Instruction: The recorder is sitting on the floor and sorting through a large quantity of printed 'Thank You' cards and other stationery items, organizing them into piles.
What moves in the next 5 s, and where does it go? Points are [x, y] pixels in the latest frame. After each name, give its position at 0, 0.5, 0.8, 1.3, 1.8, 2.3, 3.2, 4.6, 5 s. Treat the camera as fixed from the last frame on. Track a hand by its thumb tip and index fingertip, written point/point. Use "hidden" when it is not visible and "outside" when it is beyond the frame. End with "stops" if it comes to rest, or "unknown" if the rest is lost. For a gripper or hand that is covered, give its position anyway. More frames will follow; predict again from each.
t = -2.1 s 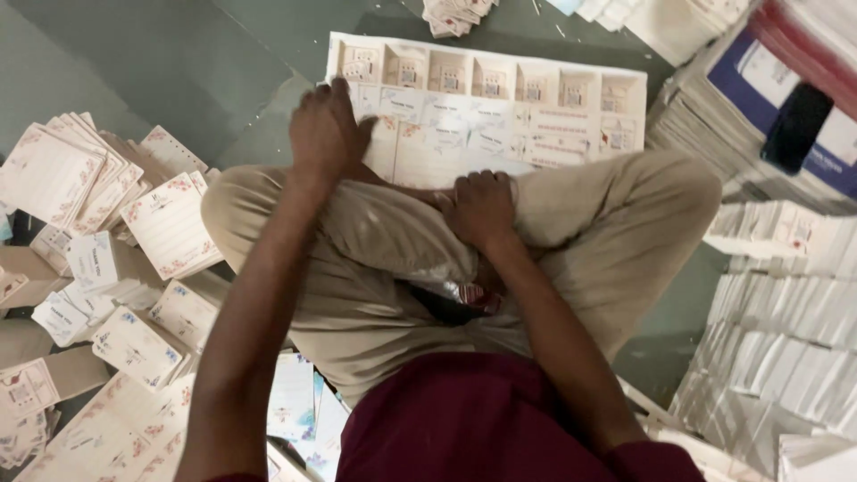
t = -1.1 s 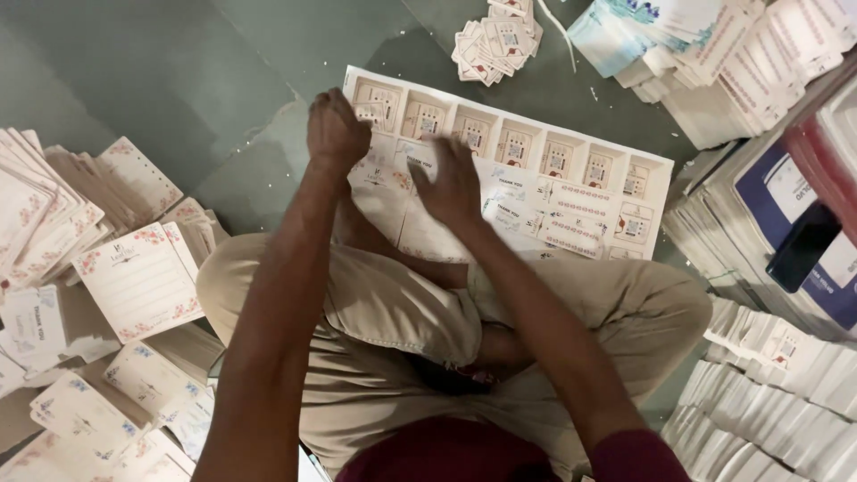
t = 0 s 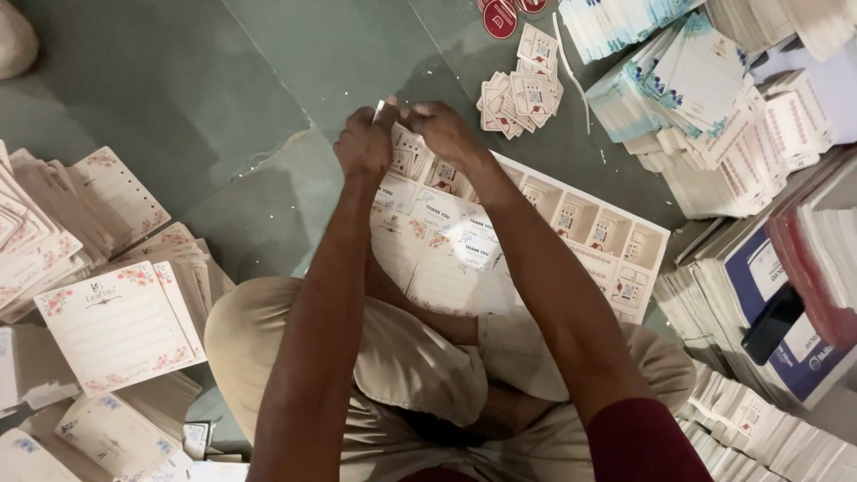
bunch of square QR cards: [406, 147] [411, 142] [408, 135] [408, 135] [412, 131] [416, 135] [417, 131] [427, 133] [424, 143]
left hand: [393, 98]/[385, 124] [403, 103]/[399, 106] [391, 101]/[382, 120] [390, 100]/[379, 124] [393, 103]/[378, 123] [398, 105]/[388, 127] [401, 102]/[388, 124] [409, 106]/[397, 128] [406, 106]/[401, 129]
right hand: [403, 114]/[405, 126] [400, 155]/[412, 127] [394, 146]/[403, 128] [399, 143]/[410, 126] [398, 144]/[411, 133] [400, 143]/[417, 131] [403, 141]/[415, 125] [409, 151]/[425, 137] [423, 153]/[435, 128]

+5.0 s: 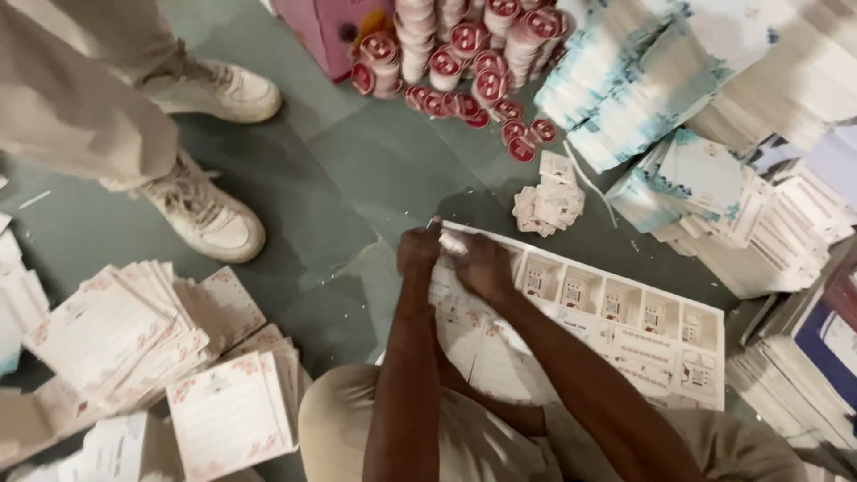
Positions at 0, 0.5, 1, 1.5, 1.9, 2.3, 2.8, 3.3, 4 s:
bunch of square QR cards: [454, 244] [570, 208] [551, 215] [551, 215] [551, 215] [551, 215] hidden hidden hidden
bunch of square QR cards: hidden [457, 257] [457, 257] [448, 252] [448, 252] [431, 240] [533, 188] [527, 211] [527, 211]
left hand: [439, 218]/[435, 236] [442, 224]/[434, 241] [431, 249]/[416, 238] [433, 227]/[415, 232] [431, 220]/[420, 230] [428, 220]/[425, 232] [432, 230]/[422, 245] [422, 240]/[410, 234] [425, 217]/[429, 233]
right hand: [454, 250]/[461, 231] [577, 194]/[587, 198] [458, 236]/[462, 216] [438, 229]/[444, 222] [439, 222]/[439, 231] [429, 239]/[438, 221] [541, 187]/[559, 172] [436, 235]/[439, 219] [435, 226]/[442, 220]

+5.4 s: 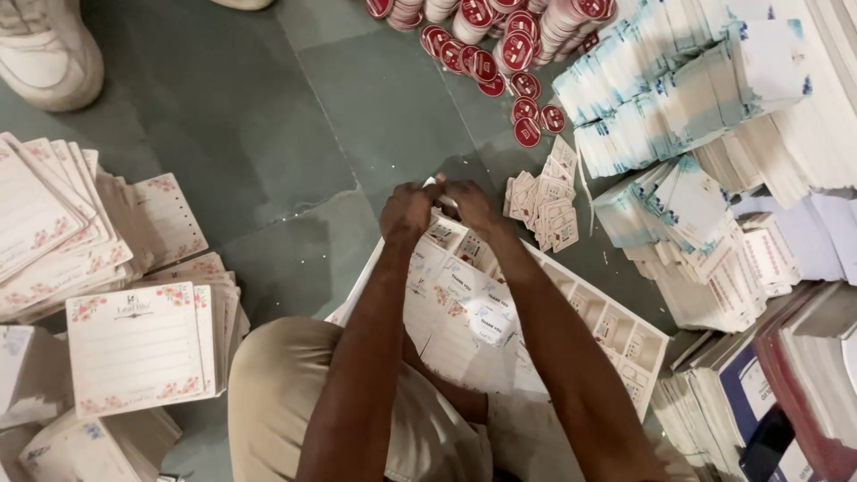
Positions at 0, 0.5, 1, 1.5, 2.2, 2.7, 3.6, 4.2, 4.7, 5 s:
bunch of square QR cards: [443, 228] [446, 214] [481, 174] [488, 171] stops
bunch of square QR cards: hidden hidden [453, 228] [444, 225] [563, 224] [570, 219] stops
left hand: [439, 184]/[433, 197] [432, 188]/[423, 198] [432, 196]/[409, 200] [433, 187]/[408, 192] [453, 184]/[414, 202] [441, 199]/[415, 197] [436, 202]/[417, 206] [443, 288]/[422, 275] [457, 284]/[434, 265] [444, 300]/[418, 273]
right hand: [443, 183]/[436, 198] [441, 223]/[450, 207] [480, 168]/[493, 151] [454, 195]/[447, 191] [588, 208]/[576, 212] [521, 243]/[532, 225] [421, 232]/[420, 222] [419, 242]/[425, 224] [440, 263]/[444, 239] [450, 268]/[448, 246]

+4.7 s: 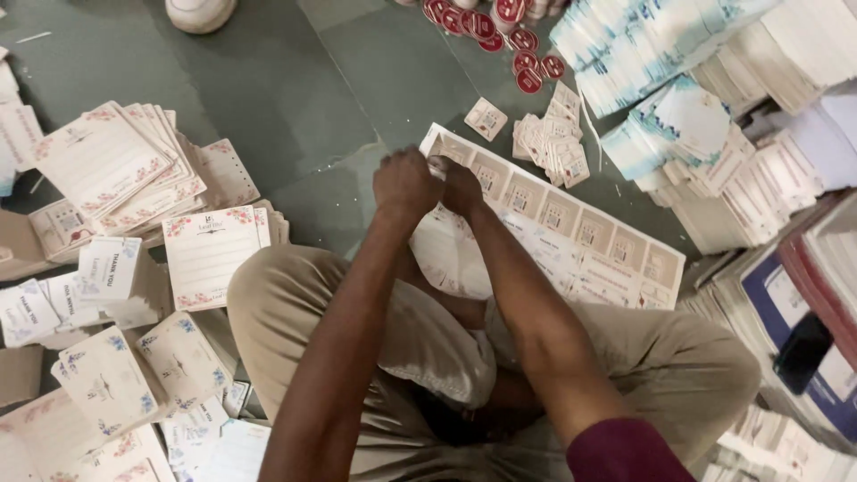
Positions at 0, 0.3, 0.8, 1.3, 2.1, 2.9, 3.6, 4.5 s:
bunch of white Thank You cards: hidden hidden [420, 182] [415, 175] [420, 162] [413, 155] [418, 158] [423, 164]
left hand: [437, 176]/[416, 163] [433, 207]/[409, 185] [414, 200]/[399, 181] [414, 190]/[393, 162] [418, 203]/[398, 164] [437, 188]/[410, 164] [437, 184]/[404, 157] [440, 182]/[418, 165]
right hand: [428, 178]/[431, 159] [437, 182]/[434, 162] [435, 181]/[436, 161] [403, 154]/[416, 174] [407, 137]/[410, 158] [402, 137]/[411, 157] [403, 142]/[417, 155] [431, 147]/[433, 151]

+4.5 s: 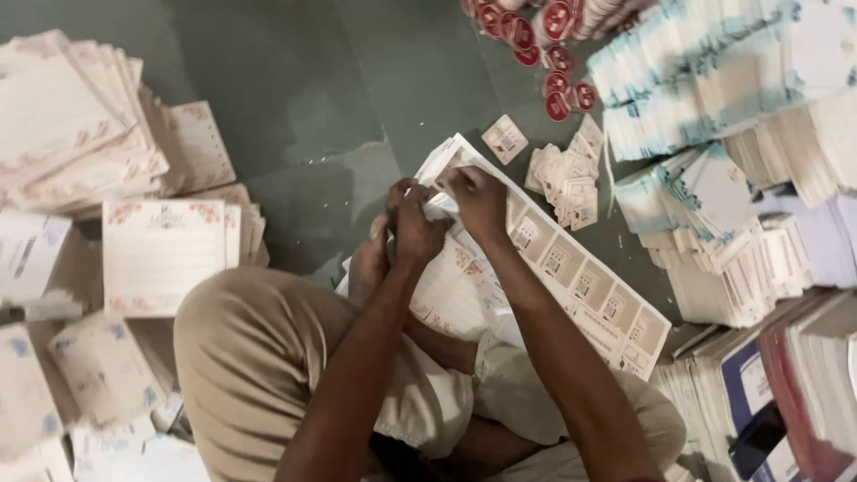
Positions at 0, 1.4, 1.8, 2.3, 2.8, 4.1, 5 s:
bunch of white Thank You cards: [439, 205] [313, 149] stops
bunch of square QR cards: hidden [460, 159] [458, 165] [366, 118] [338, 140] stops
bunch of white Thank You cards: hidden hidden hidden hidden hidden [455, 211] [414, 148]
left hand: [450, 214]/[430, 190] [448, 203]/[427, 170] [433, 156]/[419, 159] [345, 122]/[336, 126] [474, 226]/[458, 207] [431, 159]/[429, 182] [413, 159]/[421, 180]
right hand: [448, 174]/[449, 177] [501, 174]/[513, 165] [486, 261]/[513, 237] [488, 271]/[516, 241] [485, 263]/[515, 235] [447, 174]/[447, 195] [415, 142]/[418, 129]

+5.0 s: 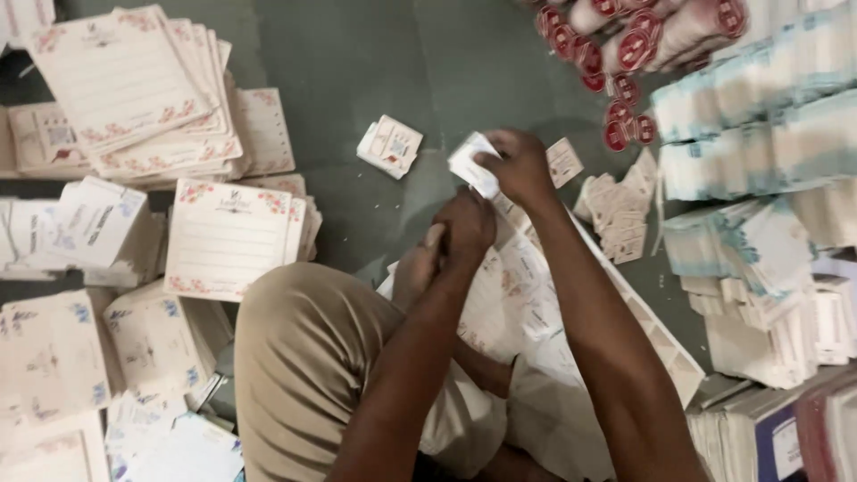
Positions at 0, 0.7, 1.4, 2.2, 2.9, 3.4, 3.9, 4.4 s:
stack of die-cut printed card sheets: [540, 321] [533, 295] [528, 304] [538, 300] [529, 291] [548, 322] [588, 362] [588, 362]
bunch of square QR cards: [395, 143] [395, 143] [388, 161] [554, 124] [561, 168] stops
bunch of white Thank You cards: [475, 163] [410, 124] [414, 155] [574, 139] [384, 150] [381, 162] stops
left hand: [469, 173]/[470, 194] [491, 176]/[498, 196] [490, 191]/[472, 195] [478, 177]/[464, 197] [464, 175]/[452, 192] [473, 181]/[465, 201] [476, 198]/[465, 205] [471, 197]/[463, 201]
right hand: [475, 157]/[481, 144] [402, 116]/[404, 111] [404, 142]/[413, 135] [585, 125]/[592, 136] [375, 142]/[388, 136] [515, 232]/[523, 214] [493, 221]/[496, 214] [485, 233]/[501, 208]

